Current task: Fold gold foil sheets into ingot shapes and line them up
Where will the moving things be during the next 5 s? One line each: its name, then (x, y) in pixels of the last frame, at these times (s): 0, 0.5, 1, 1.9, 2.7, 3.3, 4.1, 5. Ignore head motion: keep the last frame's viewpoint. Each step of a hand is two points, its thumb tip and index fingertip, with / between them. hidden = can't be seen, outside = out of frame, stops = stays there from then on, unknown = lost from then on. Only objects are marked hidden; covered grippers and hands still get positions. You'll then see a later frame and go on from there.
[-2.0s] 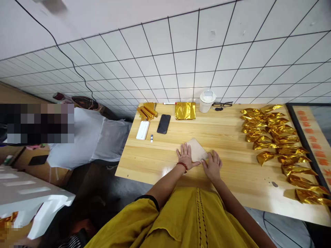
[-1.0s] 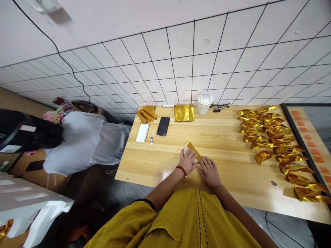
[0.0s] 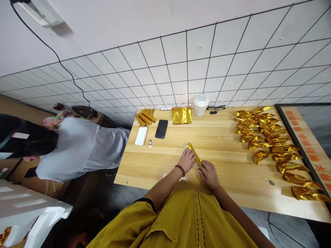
left hand: (196, 162)/(197, 154) (197, 165)/(196, 155) (197, 165)/(196, 155) (195, 157)/(192, 147) (195, 161)/(191, 148) (197, 159)/(191, 147) (191, 162)/(193, 148) (189, 171)/(191, 165)
right hand: (200, 170)/(197, 165) (202, 170)/(200, 165) (200, 173)/(199, 163) (200, 170)/(197, 163) (198, 173)/(197, 162) (198, 175)/(198, 162) (197, 175)/(194, 168) (198, 166)/(198, 157)

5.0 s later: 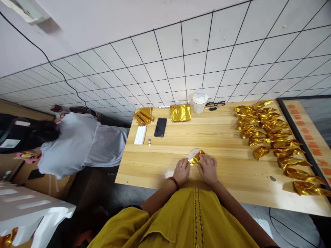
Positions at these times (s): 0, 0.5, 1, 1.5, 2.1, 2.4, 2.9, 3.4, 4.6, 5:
left hand: (189, 169)/(191, 163) (190, 169)/(192, 162) (191, 168)/(190, 160) (186, 159)/(186, 156) (184, 160)/(187, 158) (184, 160)/(186, 159) (185, 162)/(186, 161) (184, 159)/(184, 155) (187, 157)/(187, 159) (188, 155)/(185, 159)
right hand: (198, 163)/(198, 154) (202, 158)/(203, 152) (199, 157)/(196, 153) (197, 159)/(195, 155) (202, 159)/(199, 156) (202, 159)/(201, 158) (200, 160)/(198, 161) (201, 157)/(201, 157) (200, 158)/(200, 162) (200, 162)/(199, 154)

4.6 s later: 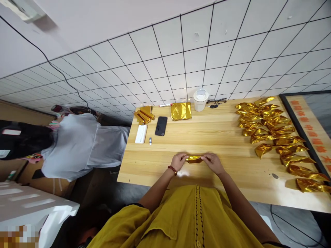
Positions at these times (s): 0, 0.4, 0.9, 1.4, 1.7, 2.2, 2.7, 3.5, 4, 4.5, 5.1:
left hand: (188, 156)/(188, 158) (189, 154)/(186, 157) (191, 155)/(189, 158) (193, 161)/(190, 158) (193, 160)/(191, 158) (189, 165)/(191, 154) (190, 161)/(190, 153) (189, 161)/(192, 161) (187, 155)/(187, 151) (186, 154)/(186, 154) (188, 153)/(185, 148)
right hand: (201, 157)/(201, 160) (202, 160)/(200, 152) (203, 157)/(204, 153) (202, 157)/(202, 156) (205, 153)/(203, 153) (204, 153)/(203, 152) (202, 155)/(202, 154) (205, 152)/(204, 153) (203, 154)/(202, 153) (202, 156)/(201, 155) (200, 157)/(199, 159)

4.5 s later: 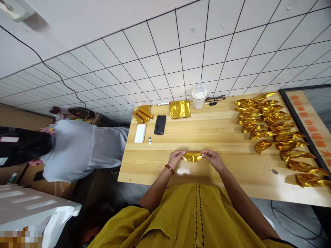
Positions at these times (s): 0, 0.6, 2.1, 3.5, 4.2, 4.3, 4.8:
left hand: (185, 152)/(186, 152) (188, 151)/(185, 147) (185, 147)/(187, 151) (192, 150)/(190, 154) (186, 148)/(186, 152) (188, 148)/(187, 152) (191, 152)/(189, 153)
right hand: (201, 154)/(201, 153) (199, 155)/(199, 157) (197, 158)/(196, 160) (196, 156)/(197, 160) (198, 156)/(198, 160) (198, 156)/(198, 160) (197, 156)/(195, 158)

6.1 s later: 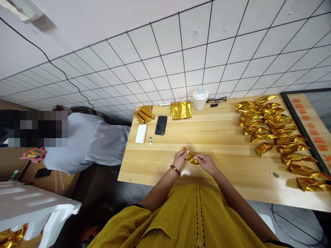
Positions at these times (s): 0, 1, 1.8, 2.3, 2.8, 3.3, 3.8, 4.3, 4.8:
gold foil paper sheet: (191, 158) (192, 150) (191, 150) (193, 151) (192, 151) (193, 152) (196, 154) (193, 154) (195, 156)
right hand: (194, 157)/(193, 161) (201, 154)/(198, 153) (201, 154)/(199, 152) (202, 152)/(200, 152) (199, 154)/(199, 153) (198, 155)/(198, 152) (202, 153)/(199, 151) stops

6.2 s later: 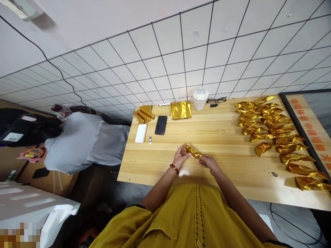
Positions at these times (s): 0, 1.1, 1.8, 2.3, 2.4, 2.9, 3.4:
gold foil paper sheet: (193, 152) (193, 158) (194, 157) (193, 159) (193, 159) (193, 154) (195, 155)
left hand: (192, 154)/(188, 147) (194, 156)/(194, 154) (195, 160)/(194, 148) (196, 160)/(196, 155) (196, 159)/(195, 154) (189, 157)/(187, 152) (191, 157)/(189, 154)
right hand: (198, 156)/(199, 159) (196, 158)/(196, 151) (199, 154)/(198, 151) (198, 156)/(200, 153) (199, 157)/(200, 156) (201, 156)/(202, 155) (201, 153)/(203, 153)

